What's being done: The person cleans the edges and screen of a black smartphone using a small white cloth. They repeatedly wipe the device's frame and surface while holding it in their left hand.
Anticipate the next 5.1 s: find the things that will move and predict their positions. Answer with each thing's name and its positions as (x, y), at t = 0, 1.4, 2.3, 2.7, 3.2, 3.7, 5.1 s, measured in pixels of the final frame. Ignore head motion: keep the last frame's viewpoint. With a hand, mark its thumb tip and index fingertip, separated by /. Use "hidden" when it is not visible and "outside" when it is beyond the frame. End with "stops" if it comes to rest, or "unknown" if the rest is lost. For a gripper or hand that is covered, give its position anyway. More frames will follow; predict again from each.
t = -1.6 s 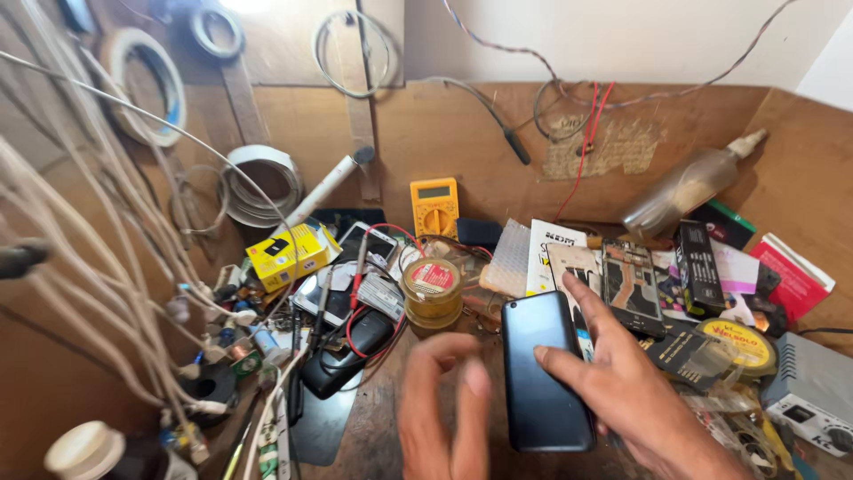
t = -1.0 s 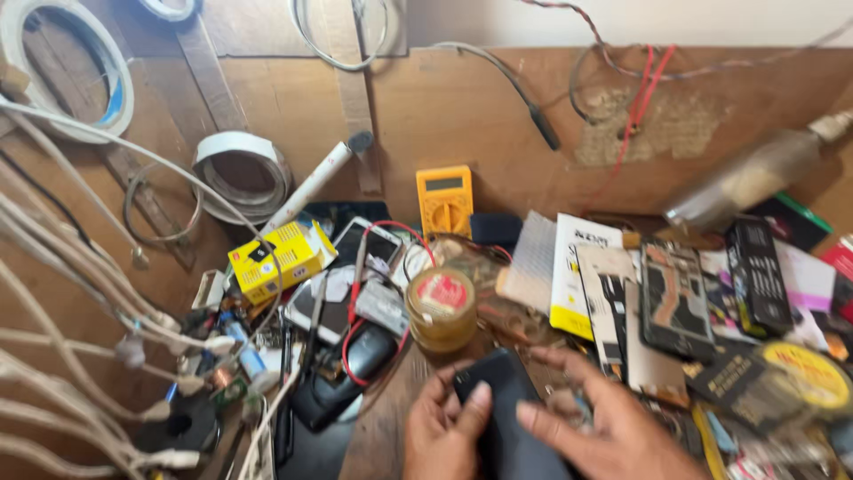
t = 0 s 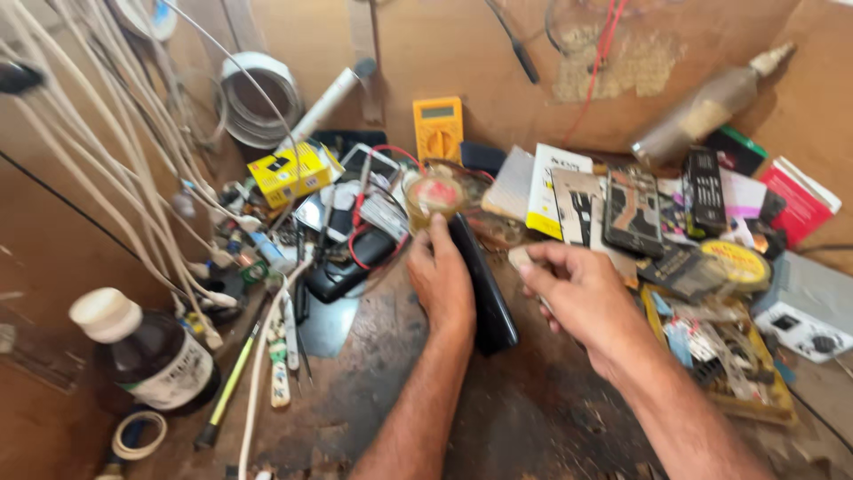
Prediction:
black smartphone: (485, 285) (484, 329) (491, 329) (492, 329) (490, 330) stops
small flat silver-white cleaning tool: (522, 261) (485, 265) (483, 263) (483, 266) (486, 271) (491, 289) (491, 298)
left hand: (434, 218)/(454, 238) (442, 251)/(472, 266) (441, 251)/(467, 278) stops
right hand: (522, 269)/(517, 261) (479, 264)/(481, 259) (483, 266)/(484, 256) (486, 270)/(491, 259) (482, 271)/(488, 270) (485, 291)/(489, 284) (492, 307)/(489, 296)

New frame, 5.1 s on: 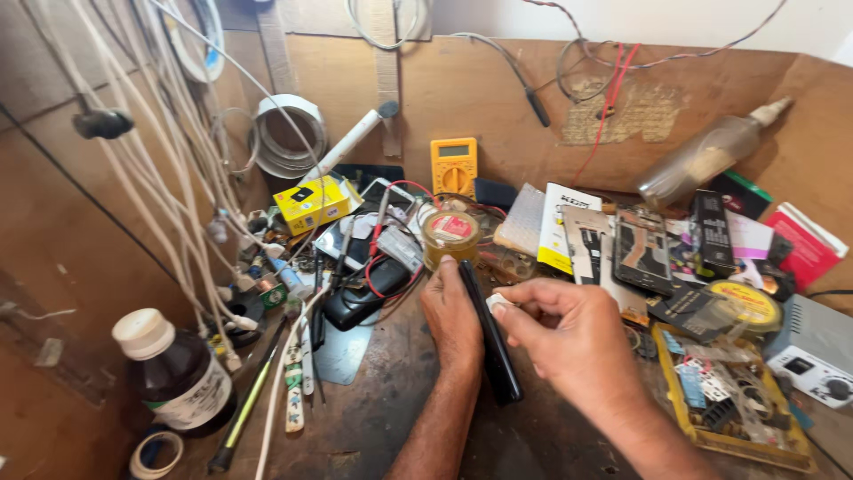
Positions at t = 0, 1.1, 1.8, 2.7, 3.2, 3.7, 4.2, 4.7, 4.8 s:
small flat silver-white cleaning tool: (498, 305) (502, 315) (502, 323) (506, 324) (507, 334) (509, 334) (521, 338) (522, 346) (522, 346)
right hand: (500, 314)/(497, 303) (501, 322)/(499, 313) (505, 325)/(500, 324) (505, 332)/(500, 313) (509, 338)/(505, 340) (513, 347)/(509, 331) (529, 342)/(521, 341) (530, 349)/(522, 354) (532, 349)/(524, 357)

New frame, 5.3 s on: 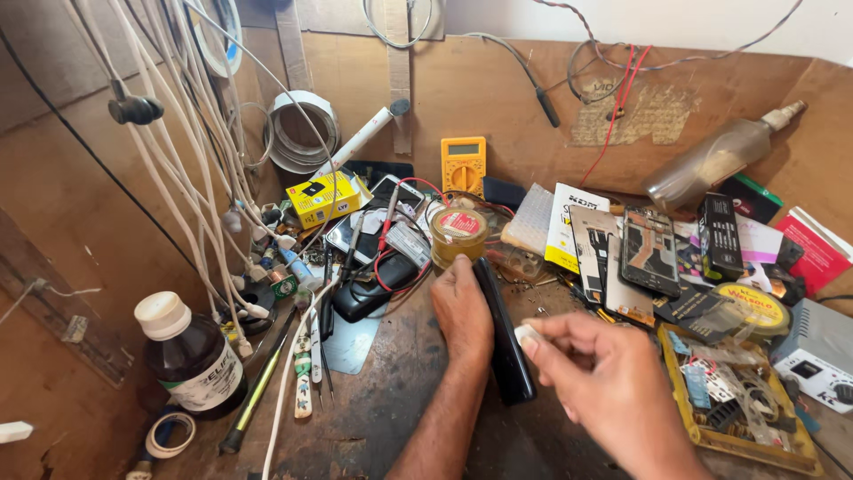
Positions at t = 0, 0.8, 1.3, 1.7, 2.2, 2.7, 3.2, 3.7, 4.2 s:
black smartphone: (504, 333) (498, 319) (529, 322) (533, 289) stops
small flat silver-white cleaning tool: (526, 336) (522, 316) (553, 315) (554, 288) (547, 287) (547, 287) (543, 287) (552, 291) (544, 294)
left hand: (458, 257)/(483, 273) (454, 249)/(471, 260) (509, 249)/(517, 273) (531, 225)/(526, 239) (524, 222)/(527, 238) (524, 227)/(525, 241) (518, 221)/(525, 234) (524, 224)/(526, 246) (512, 224)/(521, 240)
right hand: (529, 346)/(527, 340) (525, 322)/(515, 316) (555, 318)/(549, 313) (557, 295)/(549, 291) (551, 293)/(544, 289) (547, 285)/(547, 290) (543, 291)/(540, 290) (552, 289)/(556, 287) (550, 298)/(543, 297)

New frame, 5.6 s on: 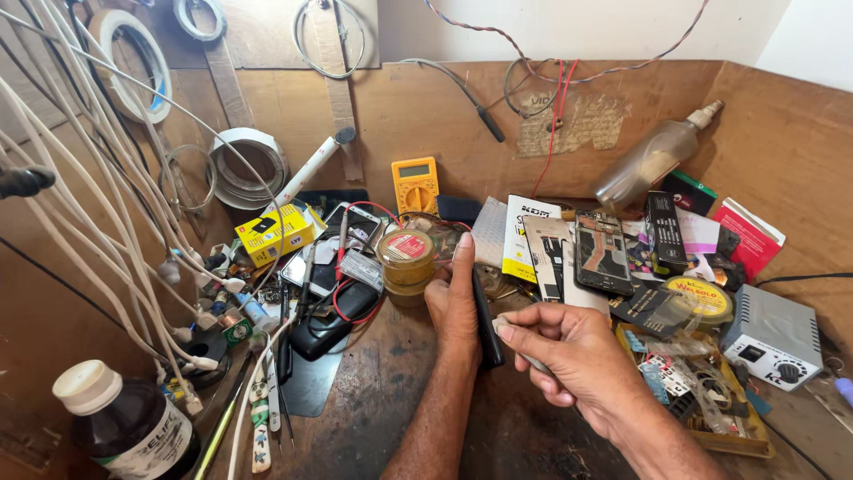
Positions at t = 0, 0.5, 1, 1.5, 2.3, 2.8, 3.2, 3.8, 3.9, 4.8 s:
small flat silver-white cleaning tool: (503, 327) (504, 329) (505, 331) (503, 335) (502, 338) (506, 337) (506, 338) (551, 343) (549, 347) (523, 359)
left hand: (461, 242)/(476, 260) (463, 241)/(475, 266) (464, 243)/(477, 256) (463, 240)/(478, 267) (460, 244)/(477, 264) (461, 244)/(476, 260) (460, 245)/(474, 255) (431, 247)/(492, 260) (435, 248)/(502, 262) (428, 252)/(475, 264)
right hand: (508, 330)/(502, 332) (503, 337)/(503, 327) (509, 338)/(501, 333) (506, 339)/(502, 341) (510, 344)/(503, 343) (503, 345)/(501, 331) (502, 341)/(501, 329) (552, 351)/(552, 336) (552, 356)/(548, 348) (524, 367)/(526, 341)

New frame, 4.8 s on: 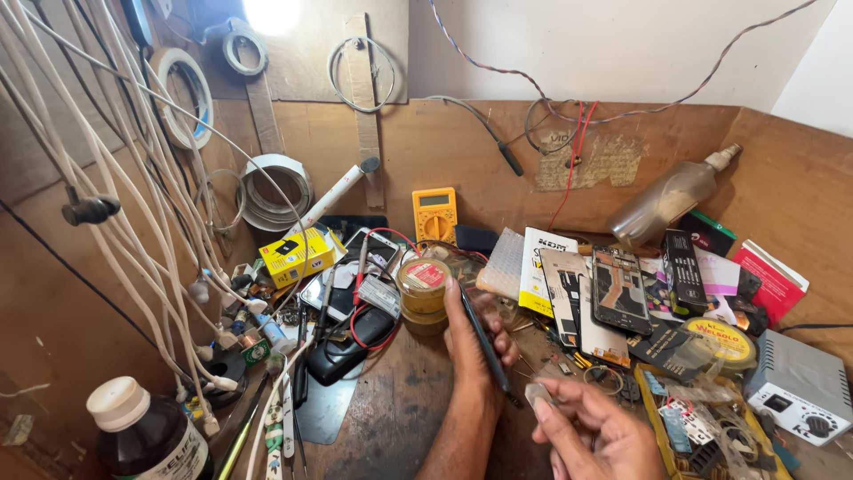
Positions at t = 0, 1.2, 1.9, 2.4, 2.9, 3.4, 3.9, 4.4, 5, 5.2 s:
black smartphone: (485, 343) (502, 348) stops
small flat silver-white cleaning tool: (538, 397) (537, 399) (533, 392) (523, 386) (526, 385) (525, 378) (523, 382) (517, 379) (533, 376) (546, 375)
left hand: (445, 284)/(491, 297) (470, 280)/(496, 297) (466, 281)/(503, 314) (462, 281)/(490, 311) (460, 278)/(497, 307) (462, 277)/(489, 296) (467, 276)/(496, 325) (463, 277)/(495, 315) (462, 281)/(496, 299) (461, 281)/(496, 294)
right hand: (540, 406)/(541, 379) (535, 406)/(540, 384) (533, 397)/(538, 379) (528, 389)/(525, 394) (521, 392)/(527, 373) (524, 381)/(521, 362) (530, 387)/(525, 389) (511, 378)/(513, 378) (532, 382)/(538, 371) (551, 383)/(553, 376)

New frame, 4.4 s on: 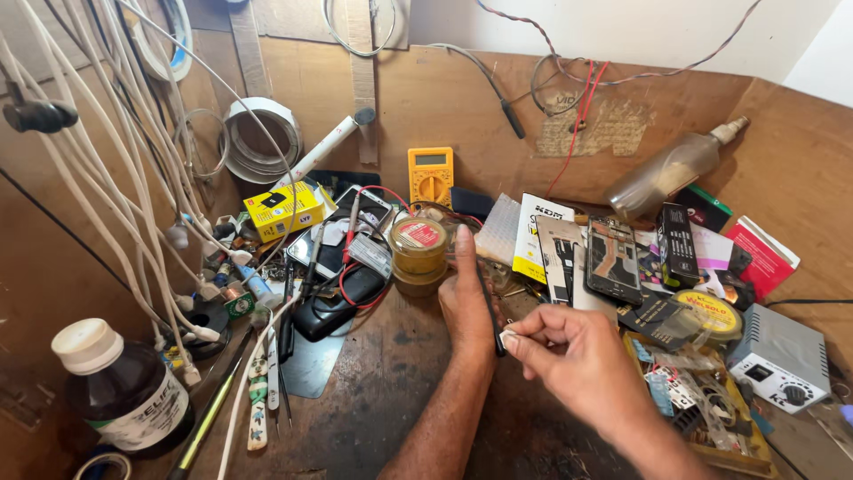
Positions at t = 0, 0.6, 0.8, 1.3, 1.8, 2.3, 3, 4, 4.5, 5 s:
black smartphone: (489, 301) (492, 305) (494, 304) (506, 316) (543, 283) (540, 289) (485, 283) stops
small flat silver-white cleaning tool: (509, 340) (524, 338) (538, 338) (564, 364) hidden hidden (555, 278) (523, 247) stops
left hand: (459, 236)/(489, 277) (457, 240)/(490, 263) (456, 240)/(490, 257) (456, 249)/(497, 261) (497, 250)/(493, 243) (578, 319)/(534, 229) (519, 267)/(473, 229) (515, 271)/(471, 233) (519, 268)/(479, 231) (523, 267)/(485, 239)
right hand: (503, 338)/(504, 339) (524, 344)/(529, 333) (543, 345)/(545, 339) (567, 342)/(550, 374) (597, 295)/(607, 307) (552, 270)/(569, 268) (562, 253)/(534, 270) (522, 259)/(521, 244) (525, 254)/(530, 239) (522, 258)/(528, 246)

